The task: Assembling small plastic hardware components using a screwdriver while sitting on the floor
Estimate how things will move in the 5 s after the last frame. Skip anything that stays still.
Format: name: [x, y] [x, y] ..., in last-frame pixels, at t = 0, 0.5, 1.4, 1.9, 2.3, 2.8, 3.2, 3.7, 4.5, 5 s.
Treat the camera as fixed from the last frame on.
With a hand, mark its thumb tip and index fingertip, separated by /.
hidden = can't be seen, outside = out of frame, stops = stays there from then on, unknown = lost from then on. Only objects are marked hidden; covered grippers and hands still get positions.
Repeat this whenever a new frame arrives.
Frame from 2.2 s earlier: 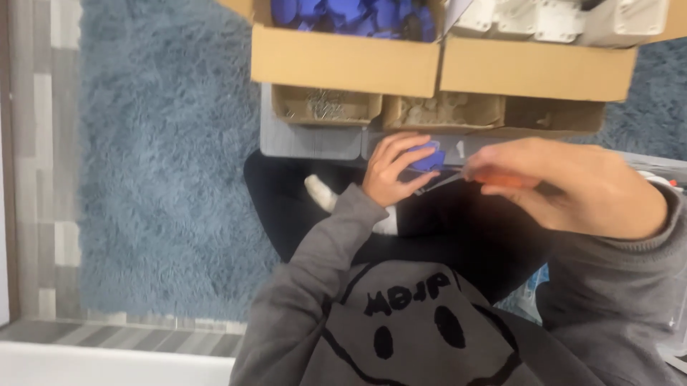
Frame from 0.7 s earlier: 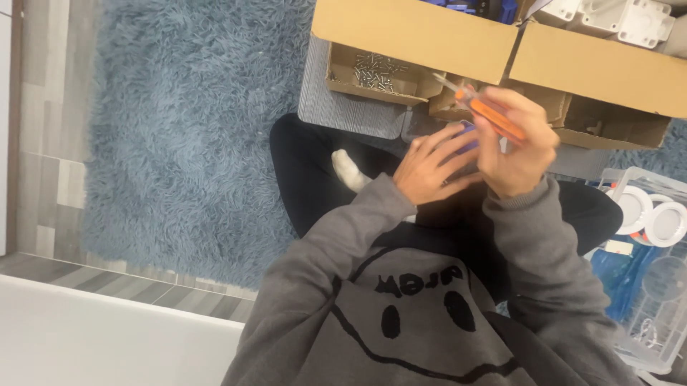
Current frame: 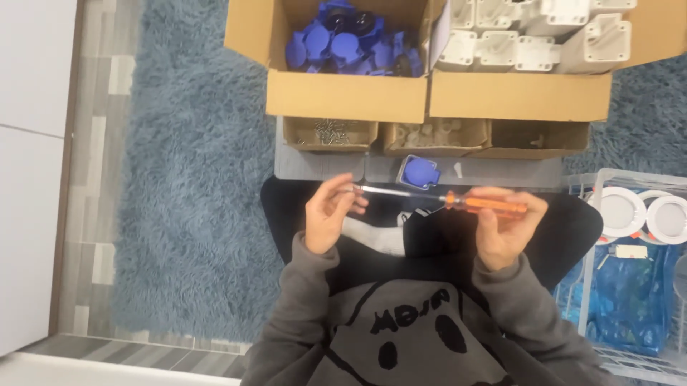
orange-handled screwdriver: [456, 200] [453, 207] [456, 206] [428, 206] [376, 191] [369, 164] [397, 166] [419, 170] [421, 175] [420, 177]
small metal screw: [356, 188] [363, 195] [365, 203] hidden hidden hidden hidden hidden hidden hidden
left hand: [352, 194]/[350, 174] [357, 199]/[359, 191] [360, 204]/[361, 199] [421, 223]/[424, 192] [395, 202]/[376, 171] [388, 171]/[345, 138] [422, 197]/[410, 146] [425, 173]/[449, 150] [419, 167]/[451, 157] [439, 199]/[454, 156]
right hand: [483, 207]/[511, 202] [483, 211]/[505, 205] [488, 207]/[510, 198] [411, 215]/[426, 181] [425, 194]/[441, 171] [406, 187]/[422, 164] [406, 189]/[421, 169] stops

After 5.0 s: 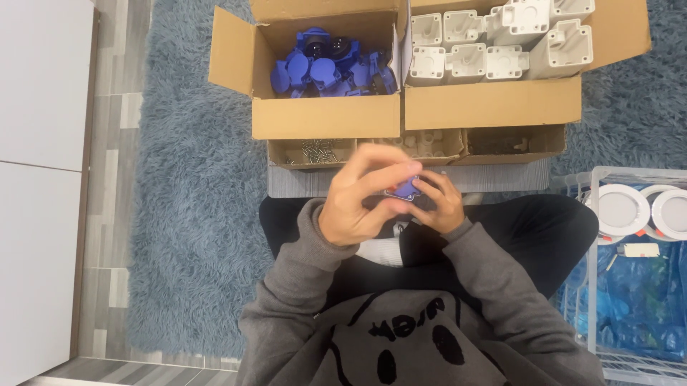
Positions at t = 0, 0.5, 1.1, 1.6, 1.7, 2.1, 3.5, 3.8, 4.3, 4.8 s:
left hand: [410, 205]/[421, 164] [408, 184]/[411, 156] [398, 182]/[417, 163] [413, 203]/[416, 162] [412, 192]/[413, 159] [417, 198]/[416, 163] [409, 180]/[409, 147] [408, 192]/[413, 158] [417, 189]/[416, 155] [411, 185]/[405, 153]

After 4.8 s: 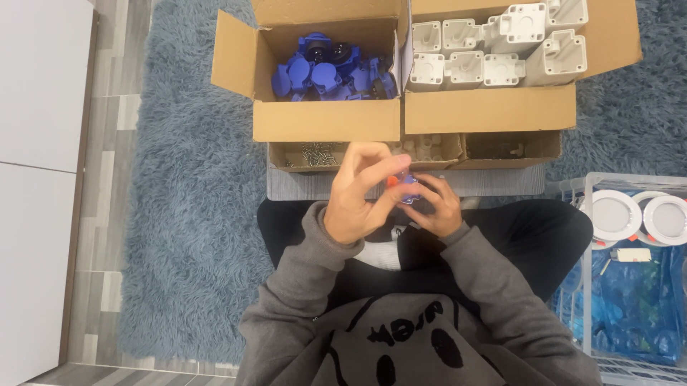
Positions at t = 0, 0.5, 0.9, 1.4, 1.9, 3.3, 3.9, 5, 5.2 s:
left hand: [413, 188]/[408, 156] [404, 180]/[413, 155] [408, 180]/[414, 155] [403, 179]/[417, 157] [404, 180]/[420, 158] [415, 188]/[410, 155] [403, 179]/[411, 151] [416, 194]/[418, 157] [406, 182]/[418, 156]

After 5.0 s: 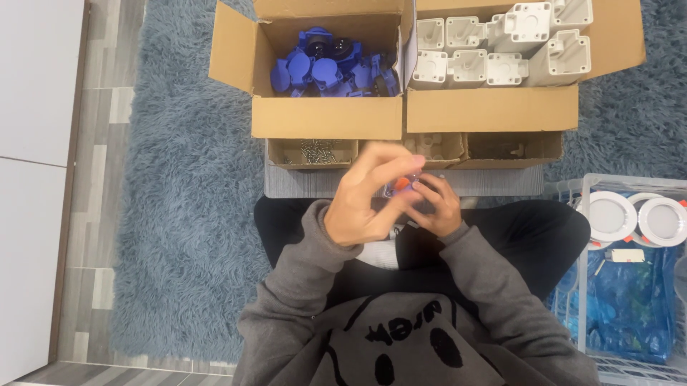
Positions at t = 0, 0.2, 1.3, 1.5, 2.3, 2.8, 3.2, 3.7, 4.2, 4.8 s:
orange-handled screwdriver: [403, 183] [405, 179] [401, 179] [398, 181] [396, 188] [268, 183] [300, 167] [277, 182] [269, 191] [273, 212]
small metal screw: hidden hidden hidden hidden hidden hidden hidden hidden [336, 154] [369, 168]
left hand: [420, 193]/[424, 156] [410, 181]/[423, 155] [407, 179]/[424, 153] [409, 184]/[423, 156] [400, 184]/[409, 158] [287, 179]/[221, 195] [317, 161]/[273, 167] [291, 173]/[224, 198] [277, 186]/[199, 218] [278, 210]/[187, 245]
right hand: [401, 201]/[413, 182] [401, 200]/[413, 181] [402, 200]/[414, 181] [402, 200]/[413, 182] [404, 204]/[418, 186] [406, 208]/[420, 190] [404, 207]/[418, 189] [406, 204]/[421, 185] [411, 206]/[428, 187] [380, 188]/[378, 157]

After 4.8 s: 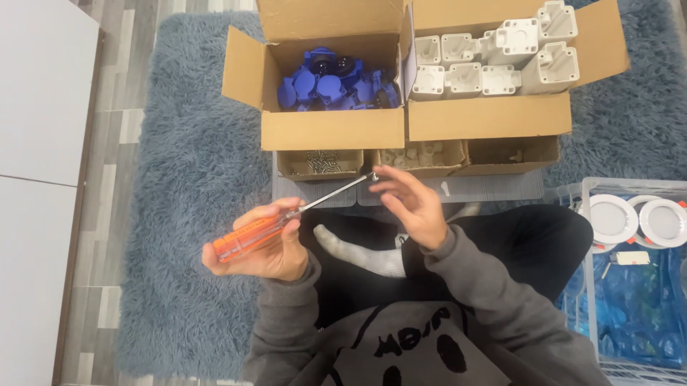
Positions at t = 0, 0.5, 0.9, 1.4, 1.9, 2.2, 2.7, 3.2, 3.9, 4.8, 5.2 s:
orange-handled screwdriver: [284, 219] [257, 216] [251, 226] [296, 231] [312, 231] [315, 231] [314, 229] [302, 231] [317, 189] [383, 163] [386, 162]
socket housing with blue cap: [409, 196] [411, 197] [411, 197] [411, 197] [411, 197] [411, 197] [411, 197] [411, 197] [388, 190] [411, 188] [411, 192]
small metal screw: [375, 176] [342, 166] [348, 176] [391, 204] [401, 211] [401, 216] [401, 218] [391, 213] [375, 185] hidden hidden
left hand: [289, 217]/[205, 251] [262, 213]/[179, 255] [257, 222]/[174, 259] [298, 229]/[221, 248] [315, 230]/[237, 239] [318, 230]/[237, 236] [320, 227]/[238, 229] [309, 229]/[224, 237] [332, 190]/[256, 183] [407, 170]/[394, 143] [385, 164]/[396, 135]
right hand: [384, 196]/[382, 167] [345, 166]/[339, 155] [352, 169]/[345, 160] [400, 206]/[390, 201] [408, 211]/[399, 205] [407, 215]/[401, 207] [407, 221]/[404, 215] [404, 218]/[410, 197] [390, 208]/[394, 208] stops

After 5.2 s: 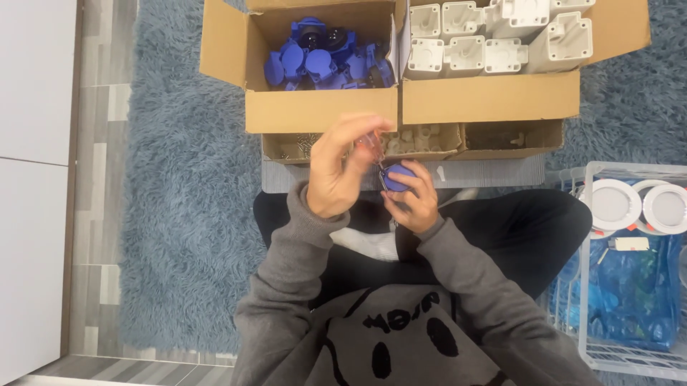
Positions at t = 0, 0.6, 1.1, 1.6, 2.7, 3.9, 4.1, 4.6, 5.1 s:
orange-handled screwdriver: [371, 145] [377, 155] [378, 155] [385, 153] [387, 160] [385, 156] [380, 153] [377, 150] [386, 158]
left hand: [370, 148]/[383, 115] [400, 167]/[394, 130] [397, 165]/[394, 131] [400, 164]/[399, 129] [385, 164]/[404, 140] [387, 158]/[403, 131] [393, 159]/[393, 128] [380, 153]/[392, 121] [386, 157]/[403, 130]

